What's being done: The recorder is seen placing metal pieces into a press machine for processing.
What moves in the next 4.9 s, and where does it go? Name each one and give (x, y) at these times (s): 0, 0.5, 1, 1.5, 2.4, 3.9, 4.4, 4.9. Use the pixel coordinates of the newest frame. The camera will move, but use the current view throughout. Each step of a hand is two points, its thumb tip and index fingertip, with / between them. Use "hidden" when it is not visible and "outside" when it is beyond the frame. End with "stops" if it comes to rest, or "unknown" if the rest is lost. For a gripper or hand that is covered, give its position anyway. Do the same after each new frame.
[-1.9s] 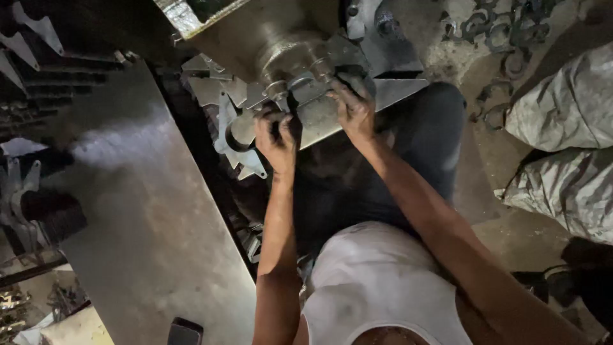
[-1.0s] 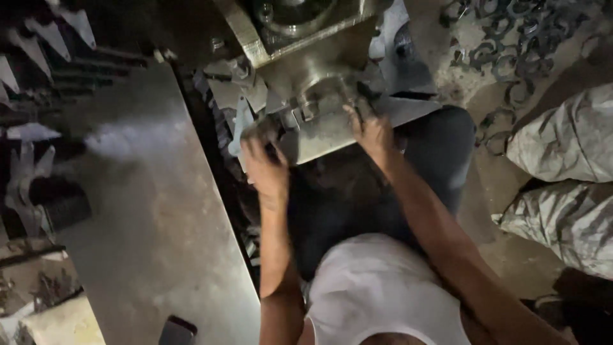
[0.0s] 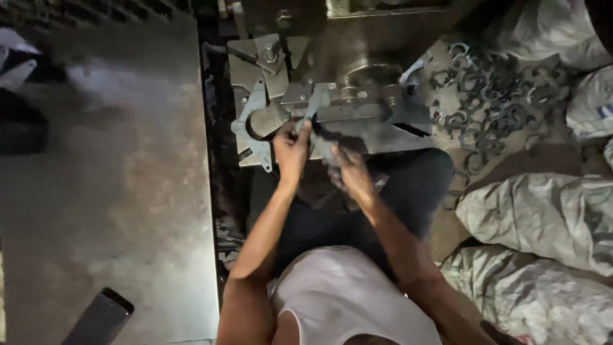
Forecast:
grey notched metal plate: (315, 125) (314, 116) (343, 105) (343, 95) (346, 101) (364, 105) (364, 95) hidden
grey notched metal plate: (243, 127) (243, 127) (243, 127) (243, 127) (243, 127) (243, 127) (269, 94) (266, 117)
left hand: (307, 121)/(307, 133) (310, 129)/(306, 128) (323, 120)/(324, 111) (323, 124)/(327, 116) (328, 139)/(334, 124) (326, 116)/(325, 112) (255, 112)/(241, 96) (271, 116)/(253, 111)
right hand: (346, 144)/(330, 151) (346, 132)/(337, 138) (368, 123)/(357, 120) (342, 130)/(334, 126) (344, 112)/(367, 80) (380, 112)/(379, 103) (393, 104)/(403, 91) (430, 139)/(427, 127)

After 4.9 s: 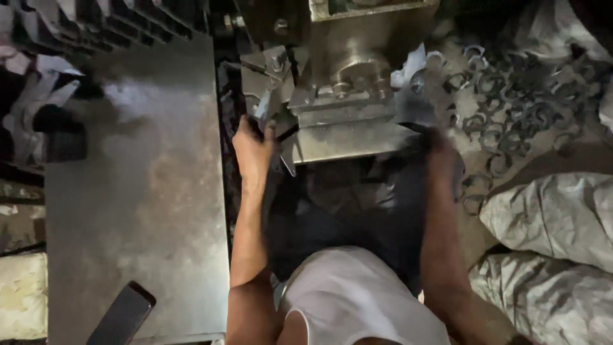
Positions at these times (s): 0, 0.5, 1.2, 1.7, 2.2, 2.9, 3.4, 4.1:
grey notched metal plate: (266, 125) (314, 138) (334, 154) (387, 179) (333, 110) (317, 74) (310, 91) (327, 71)
left hand: (273, 124)/(256, 120) (309, 132)/(309, 142) (326, 174)/(327, 159) (389, 183)/(388, 171) (324, 139)/(326, 129) (304, 113)/(305, 108) (301, 120)/(307, 104) (292, 102)/(286, 94)
right hand: (436, 140)/(433, 128) (334, 152)/(328, 165) (388, 154)/(374, 148) (431, 211)/(429, 204) (348, 133)/(339, 128) (318, 104)/(315, 101) (320, 100)/(336, 81) (339, 97)/(340, 82)

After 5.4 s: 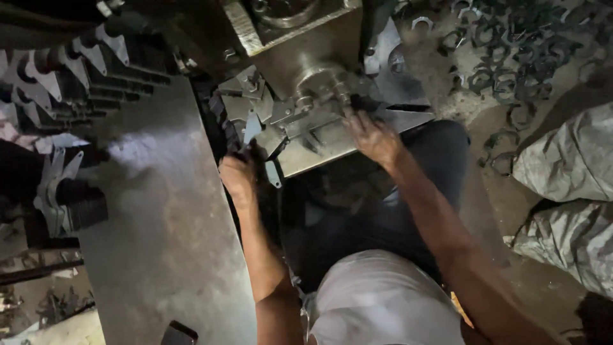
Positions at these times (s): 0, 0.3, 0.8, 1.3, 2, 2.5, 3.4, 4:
grey notched metal plate: (257, 146) (256, 143) (305, 146) (284, 136) (294, 140) (280, 138) (269, 120) (308, 121)
left hand: (249, 147)/(238, 148) (230, 149)/(230, 153) (301, 144)/(301, 154) (291, 149)/(291, 151) (307, 147)/(294, 126) (280, 139)/(282, 138) (282, 150)/(277, 152) (318, 143)/(310, 141)
right hand: (350, 121)/(355, 101) (435, 110)/(432, 109) (331, 163)/(327, 174) (317, 144)/(318, 157) (327, 130)/(316, 139) (303, 148)/(296, 151) (278, 138)/(271, 131) (320, 134)/(304, 118)

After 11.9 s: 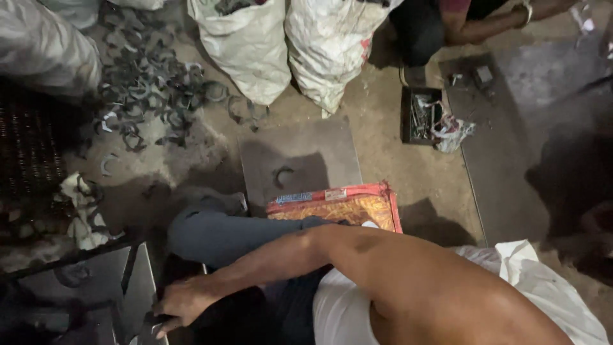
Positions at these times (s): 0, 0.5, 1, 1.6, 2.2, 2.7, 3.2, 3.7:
grey notched metal plate: (148, 328) (147, 322) (178, 331) (166, 261) (181, 293) (140, 274) hidden hidden
right hand: (162, 335)/(154, 317) (160, 329)/(177, 316) (148, 343)/(164, 334) (159, 236)/(176, 236) (164, 297)/(155, 284) (188, 222)/(196, 235) (188, 156)/(170, 169) (200, 236)/(201, 240)

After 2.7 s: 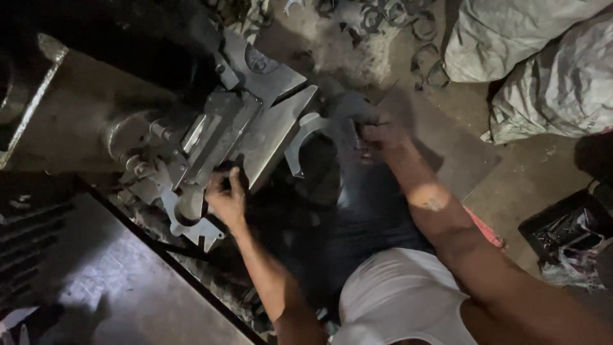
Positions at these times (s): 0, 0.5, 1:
left hand: (234, 170)/(231, 177) (241, 167)/(236, 173) (258, 190)/(250, 192)
right hand: (370, 133)/(363, 147) (407, 87)/(386, 84) (345, 148)/(337, 151)

